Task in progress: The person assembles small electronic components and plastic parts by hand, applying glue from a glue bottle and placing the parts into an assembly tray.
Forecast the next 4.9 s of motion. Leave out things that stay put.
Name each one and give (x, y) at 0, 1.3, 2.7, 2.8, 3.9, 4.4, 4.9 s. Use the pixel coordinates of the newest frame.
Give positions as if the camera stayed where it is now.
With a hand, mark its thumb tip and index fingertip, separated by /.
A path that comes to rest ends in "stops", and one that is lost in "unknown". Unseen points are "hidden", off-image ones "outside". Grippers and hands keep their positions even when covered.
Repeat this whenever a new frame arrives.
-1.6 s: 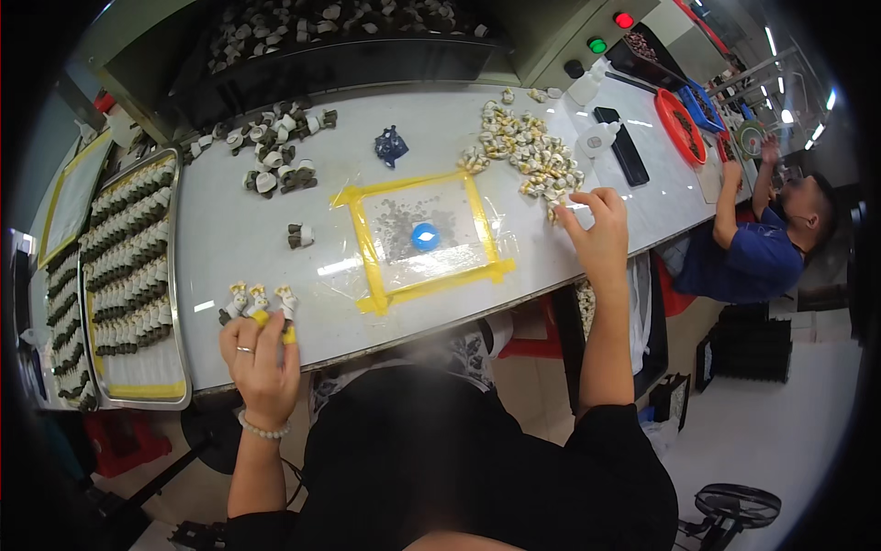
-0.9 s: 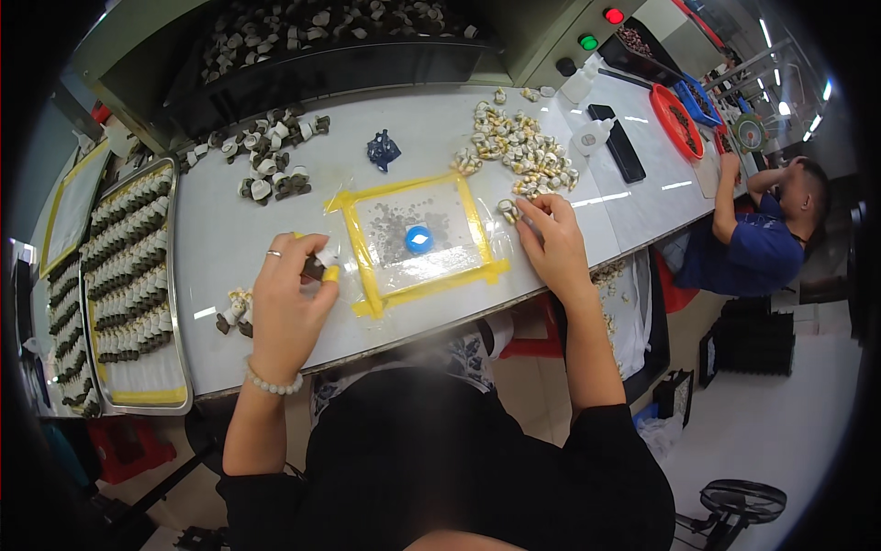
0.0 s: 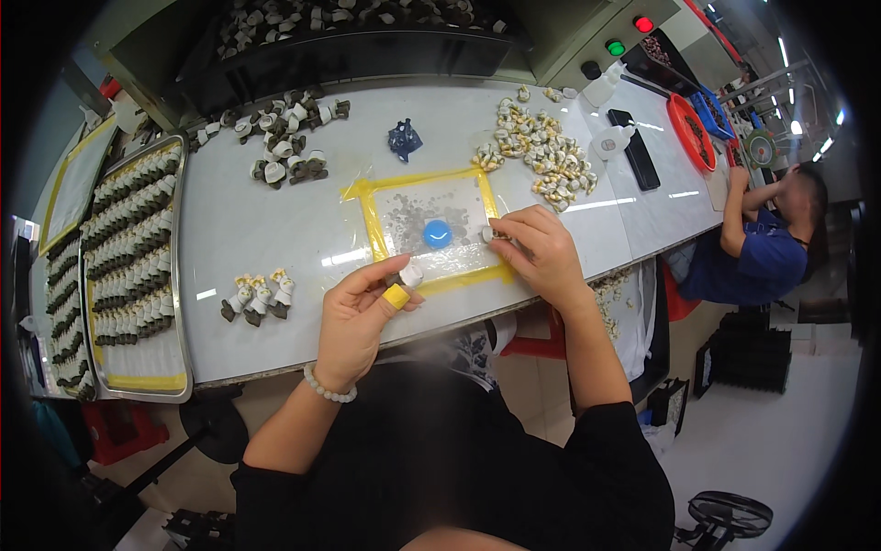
white and olive figurine body: (406, 277) (416, 282) (290, 297) stops
white and gold figurine head: (491, 234) (432, 273) hidden hidden (292, 271) stops
white and olive figurine body: (308, 168) (308, 168) (303, 158) (305, 160) (407, 280) (408, 280) (415, 280)
white and gold figurine head: hidden hidden (474, 230) (476, 234) (469, 234) (441, 231) (437, 270)
left hand: (402, 291)/(401, 258) (402, 292)/(402, 272) (316, 191)/(319, 169) (318, 193)/(321, 172) (396, 288)/(400, 263) stops
right hand: (497, 244)/(496, 226) (445, 281)/(434, 261) (483, 237)/(477, 219) (484, 238)/(476, 221) (475, 242)/(470, 221) (455, 241)/(443, 224) (448, 280)/(435, 252)

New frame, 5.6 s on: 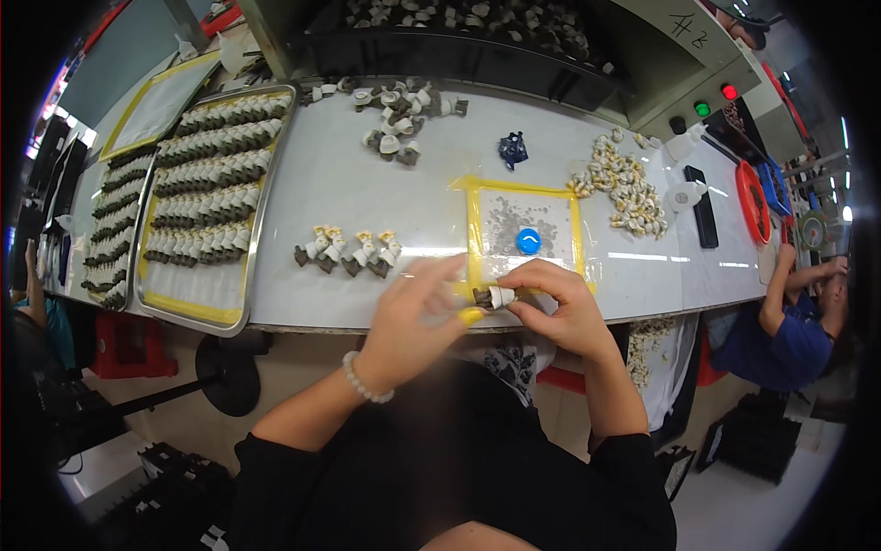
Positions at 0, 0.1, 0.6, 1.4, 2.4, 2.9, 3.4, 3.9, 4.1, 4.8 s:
white and olive figurine: (311, 247) (311, 247) (317, 238) (321, 235) (336, 227) (338, 226) (343, 226) (347, 226) (354, 224) (188, 289)
white and olive figurine: (330, 251) (330, 251) (330, 251) (335, 243) (353, 237) (354, 237) (358, 237) (363, 233) (370, 230) (202, 289)
white and olive figurine: (359, 255) (359, 255) (359, 255) (359, 255) (366, 247) (367, 247) (370, 249) (376, 246) (383, 244) (211, 291)
white and olive figurine body: (383, 260) (383, 260) (383, 260) (372, 263) (373, 265) (380, 263) (380, 265) (385, 262) (390, 259) (224, 294)
white and gold figurine head: (390, 240) (390, 240) (390, 240) hidden hidden (391, 250) (393, 248) (394, 246) (401, 243) (230, 275)
white and olive figurine body: (491, 298) (475, 291) (406, 262) (399, 275) (390, 278) (388, 282) (395, 278) (394, 275) (396, 273) (234, 295)
white and gold figurine head: (513, 295) (497, 289) hidden hidden hidden hidden (409, 262) (406, 262) (410, 259) (238, 276)
left hand: (454, 311)/(456, 265) (384, 300)/(376, 248) (302, 274)/(312, 236) (318, 275)/(319, 232) (351, 279)/(347, 235) (363, 276)/(349, 236) (385, 292)/(362, 238) (394, 287)/(373, 238) (399, 286)/(377, 237) (241, 308)/(204, 289)
right hand: (515, 305)/(505, 281) (500, 301)/(488, 279) (432, 265)/(416, 254) (421, 274)/(401, 254) (415, 277)/(393, 260) (409, 288)/(405, 274) (415, 280)/(418, 265) (409, 278)/(414, 265) (416, 274)/(417, 259) (424, 268)/(421, 246)

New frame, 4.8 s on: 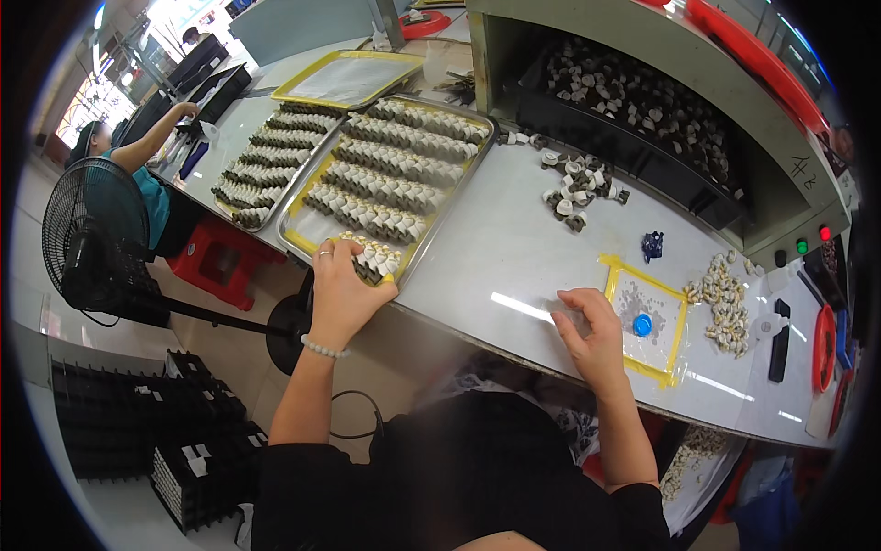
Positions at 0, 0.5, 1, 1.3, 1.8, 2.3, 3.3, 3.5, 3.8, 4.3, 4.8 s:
white and olive figurine: (348, 245) (368, 247) stops
white and olive figurine: (361, 252) (379, 252) (372, 247) stops
white and olive figurine body: (379, 266) (396, 260) stops
white and olive figurine body: (387, 271) (403, 262) stops
white and gold figurine head: (396, 258) (409, 252) stops
white and olive figurine body: hidden hidden hidden hidden (556, 261) (549, 269) (616, 337) (615, 334) (621, 338) (628, 337) (626, 345)
white and gold figurine head: hidden hidden hidden hidden (736, 343) (705, 348) (656, 332) (645, 326) (641, 325) (644, 339) (629, 350)
left hand: (386, 284)/(360, 253) (396, 270)/(371, 248) (412, 255)/(384, 220) (545, 236)/(556, 200) (526, 269)/(539, 250) (534, 284)/(537, 258) (595, 344)/(607, 329) (596, 342)/(602, 332) (600, 348)/(608, 328) (605, 342)/(614, 328) (604, 350)/(614, 339)
right hand: (559, 317)/(564, 298) (558, 317)/(563, 299) (557, 315)/(561, 298) (590, 351)/(595, 337) (727, 351)/(734, 339) (694, 356)/(705, 342) (656, 341)/(660, 325) (647, 335)/(648, 321) (644, 335)/(644, 321) (639, 352)/(647, 330) (629, 363)/(631, 340)

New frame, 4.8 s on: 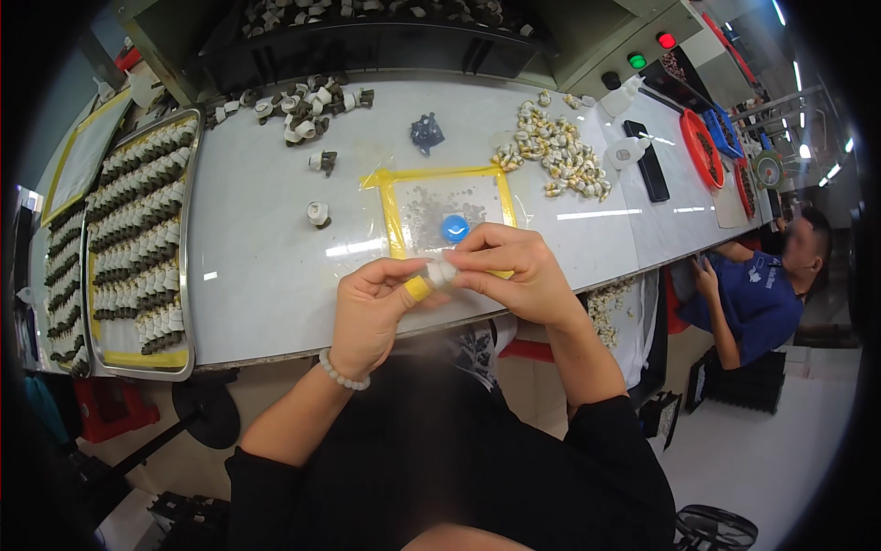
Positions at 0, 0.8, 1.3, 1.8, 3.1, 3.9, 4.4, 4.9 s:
white and olive figurine body: (434, 275) (284, 265) stops
white and gold figurine head: (450, 269) (292, 243) stops
white and olive figurine body: (319, 215) (319, 215) (351, 243) (388, 276) (424, 273) (305, 283) hidden hidden
white and gold figurine head: hidden (550, 181) (510, 215) (471, 227) (439, 265) (315, 260) hidden hidden
white and olive figurine body: (322, 163) (322, 163) (322, 163) (322, 163) (322, 163) (322, 163) (322, 163) (353, 193)
white and gold figurine head: hidden hidden hidden hidden hidden (519, 158) (511, 221) (493, 228)
left hand: (421, 283)/(428, 263) (302, 249)/(289, 213) (355, 264)/(373, 236) (393, 292)/(395, 251) (407, 282)/(410, 260) (306, 297)/(292, 271) (306, 230)/(284, 195) (342, 198)/(343, 175)
right hand: (460, 281)/(447, 256) (543, 193)/(548, 176) (515, 228)/(512, 209) (479, 234)/(470, 212) (449, 276)/(433, 251) (513, 168)/(521, 153) (520, 232)/(516, 211) (501, 235)/(497, 217)

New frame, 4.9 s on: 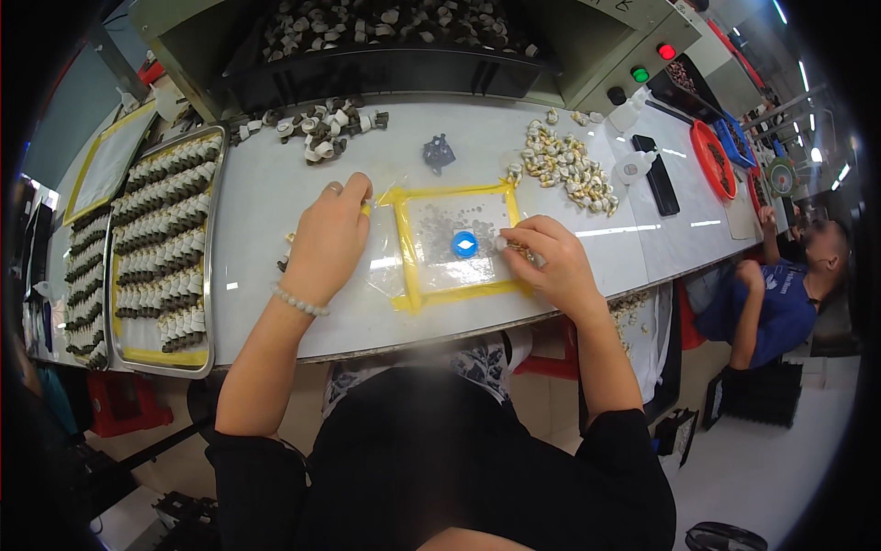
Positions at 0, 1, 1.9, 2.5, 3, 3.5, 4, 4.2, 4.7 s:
white and olive figurine body: (369, 209) (435, 278) (336, 280) (323, 275) stops
white and gold figurine head: (504, 244) (458, 270) (340, 262) (331, 256) stops
white and olive figurine body: hidden (321, 152) (321, 152) (321, 152) (332, 164) (399, 283) (431, 282) (432, 284) (439, 293)
white and gold figurine head: hidden hidden (529, 164) (505, 228) (491, 235) (467, 243) (462, 265) (452, 275) (454, 290)
left hand: (360, 215)/(361, 193) (418, 289)/(420, 268) (332, 307)/(331, 284) (316, 193)/(309, 160) (324, 185)/(326, 161) (393, 292)/(394, 268) (412, 283)/(422, 270) (414, 287)/(423, 273) (427, 299)/(429, 287)
right hand: (511, 251)/(507, 233) (469, 278)/(456, 252) (526, 175)/(530, 160) (516, 239)/(512, 222) (501, 243)/(498, 224) (476, 247)/(469, 234) (467, 276)/(459, 251) (460, 285)/(448, 261) (463, 299)/(450, 278)

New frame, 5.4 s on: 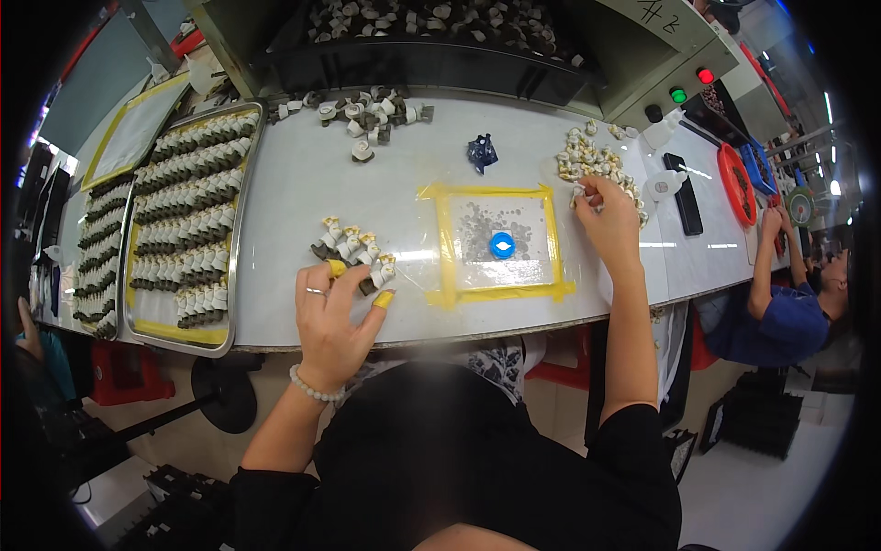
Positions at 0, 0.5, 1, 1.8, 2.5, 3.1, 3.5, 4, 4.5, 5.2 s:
white and gold figurine head: (332, 223) (332, 223) (332, 223) (332, 223) (332, 223) (332, 223) (330, 221) (342, 224) (347, 224) (354, 220)
white and olive figurine body: (362, 150) (363, 148) (418, 261) (471, 284) (478, 282) (470, 292) (389, 294) (385, 302) (378, 301) (371, 304)
white and gold figurine head: (582, 191) (537, 240) (537, 257) (507, 244) (500, 280) (491, 287) hidden hidden hidden hidden
left hand: (369, 293)/(360, 269) (356, 162)/(357, 138) (427, 275)/(435, 252) (463, 290)/(467, 269) (464, 291)/(462, 270) (413, 313)/(401, 274) (353, 269)/(335, 234) (339, 275)/(345, 240) (348, 274)/(350, 245) (349, 271)/(352, 240)
right hand: (577, 200)/(581, 188) (549, 257)/(543, 239) (539, 266)/(536, 248) (512, 255)/(509, 236) (500, 298)/(498, 269) (479, 305)/(480, 283) (409, 301)/(399, 287) (405, 305)/(394, 289) (399, 305)/(391, 290) (392, 305)/(385, 294)

